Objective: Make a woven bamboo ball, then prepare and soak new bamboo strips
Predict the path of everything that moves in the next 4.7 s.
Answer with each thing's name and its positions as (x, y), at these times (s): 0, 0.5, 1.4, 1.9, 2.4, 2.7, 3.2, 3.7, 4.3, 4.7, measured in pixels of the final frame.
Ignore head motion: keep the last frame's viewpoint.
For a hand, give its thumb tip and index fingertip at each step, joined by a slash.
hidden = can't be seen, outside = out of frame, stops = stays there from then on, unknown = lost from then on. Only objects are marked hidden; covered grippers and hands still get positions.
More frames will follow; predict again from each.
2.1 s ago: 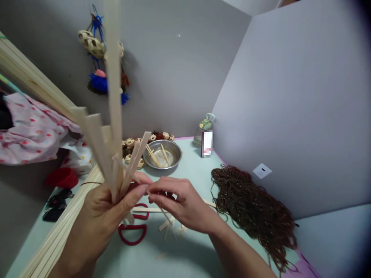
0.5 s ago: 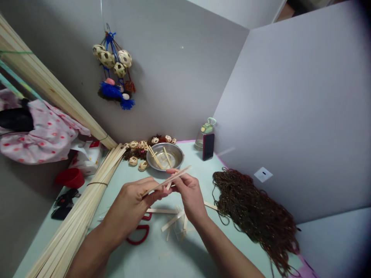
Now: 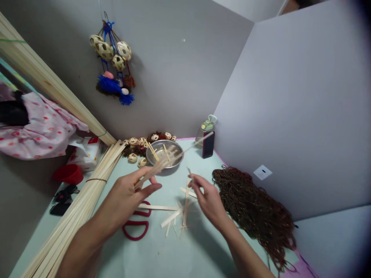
bundle of long bamboo strips: (148, 175) (122, 171) (114, 173) (113, 175) (116, 176) (115, 175) (114, 178) stops
bunch of short bamboo offcuts: (176, 215) (175, 224) (176, 216) (182, 222) (175, 210) (194, 202) (191, 230) (179, 215) (172, 219) (168, 224)
left hand: (160, 182)/(159, 180) (140, 179)/(141, 170) (137, 179)/(137, 174) (136, 180)/(136, 180) (138, 182)/(138, 181) (137, 182)/(139, 178) (135, 186)/(138, 179) (139, 184)/(140, 181) (137, 185)/(139, 178) (135, 187)/(138, 180)
right hand: (193, 183)/(187, 177) (171, 252)/(174, 208) (185, 214)/(179, 214) (191, 230)/(179, 226) (167, 209)/(165, 208) (197, 204)/(191, 200) (195, 227)/(192, 231) (179, 215)/(176, 216) (179, 220)/(173, 222) (175, 220)/(170, 226)

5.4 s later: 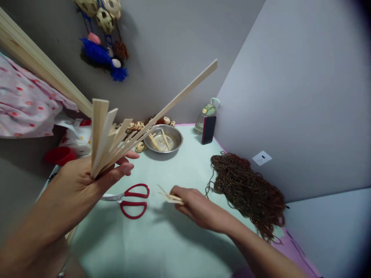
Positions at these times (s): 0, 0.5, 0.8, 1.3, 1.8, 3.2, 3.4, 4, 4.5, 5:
bundle of long bamboo strips: (101, 160) (108, 163) (111, 164) (112, 164) (114, 166) hidden hidden hidden (141, 155) (154, 130)
bunch of short bamboo offcuts: (176, 199) (187, 210) (172, 193) (175, 207) (180, 226) hidden hidden hidden hidden hidden
left hand: (129, 166)/(131, 163) (136, 173)/(138, 164) (138, 178)/(138, 164) (137, 171)/(137, 164) (138, 173)/(136, 166) unknown
right hand: (179, 205)/(176, 207) (195, 211)/(190, 214) (175, 200)/(173, 201) (179, 212)/(177, 214) (190, 228)/(184, 231) unknown

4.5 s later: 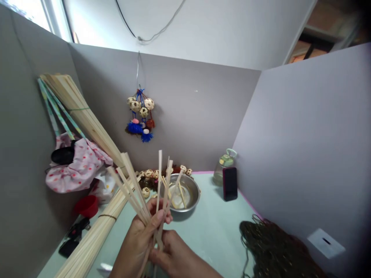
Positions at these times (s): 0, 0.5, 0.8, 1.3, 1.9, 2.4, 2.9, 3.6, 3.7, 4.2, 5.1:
bundle of long bamboo strips: (152, 224) (166, 197) (168, 199) (169, 199) (171, 202) (166, 205) (135, 198) (150, 204) (151, 202) (149, 200) (151, 202)
left hand: (163, 206)/(168, 203) (165, 195)/(167, 184) (154, 189)/(155, 189) (155, 188)/(154, 192) (154, 187)/(157, 192) (155, 187)/(156, 193) (136, 178)/(141, 191) (158, 187)/(157, 193) (158, 187)/(158, 189) (151, 182)/(152, 189) (158, 186)/(156, 191)
right hand: (146, 260)/(143, 257) (168, 212)/(162, 226) (168, 207)/(160, 221) (167, 204)/(159, 218) (169, 204)/(161, 209) (164, 207)/(152, 219) (181, 192)/(172, 199) (168, 202)/(167, 222) (167, 203)/(165, 221) (174, 194)/(166, 202) (168, 204)/(165, 226)

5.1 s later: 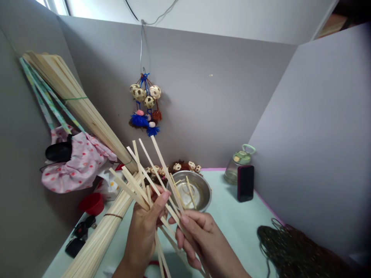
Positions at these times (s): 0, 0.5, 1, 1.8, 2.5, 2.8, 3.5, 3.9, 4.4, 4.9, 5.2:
bundle of long bamboo strips: (159, 210) (156, 208) (160, 210) (168, 216) (176, 227) (174, 228) (171, 230) (179, 231) (167, 216) (174, 224) (133, 209)
left hand: (168, 191)/(164, 196) (167, 188)/(162, 193) (173, 192)/(170, 197) (184, 202)/(181, 199) (203, 225)/(193, 229) (202, 229)/(194, 236) (193, 224)/(190, 232) (207, 233)/(192, 238) (183, 201)/(178, 208) (199, 215)/(193, 221) (141, 185)/(139, 195)
right hand: (180, 213)/(176, 240) (185, 206)/(175, 214) (180, 221)/(181, 221) (186, 224)/(190, 231) (203, 226)/(209, 233) (205, 231)/(210, 237) (202, 231)/(207, 234) (204, 241)/(209, 236) (206, 218)/(209, 222) (196, 222)/(201, 225) (211, 213)/(215, 219)

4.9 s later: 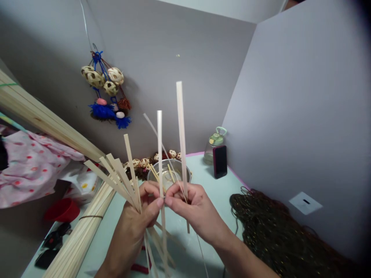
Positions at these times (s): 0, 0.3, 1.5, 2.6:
bundle of long bamboo strips: (142, 210) (93, 206) (118, 217) (203, 197)
left hand: (167, 197)/(162, 204) (103, 180)/(99, 190) (158, 222)/(151, 190) (171, 214)/(169, 190)
right hand: (162, 204)/(169, 206) (179, 192)/(183, 197) (137, 246)/(147, 257) (197, 173)/(180, 188)

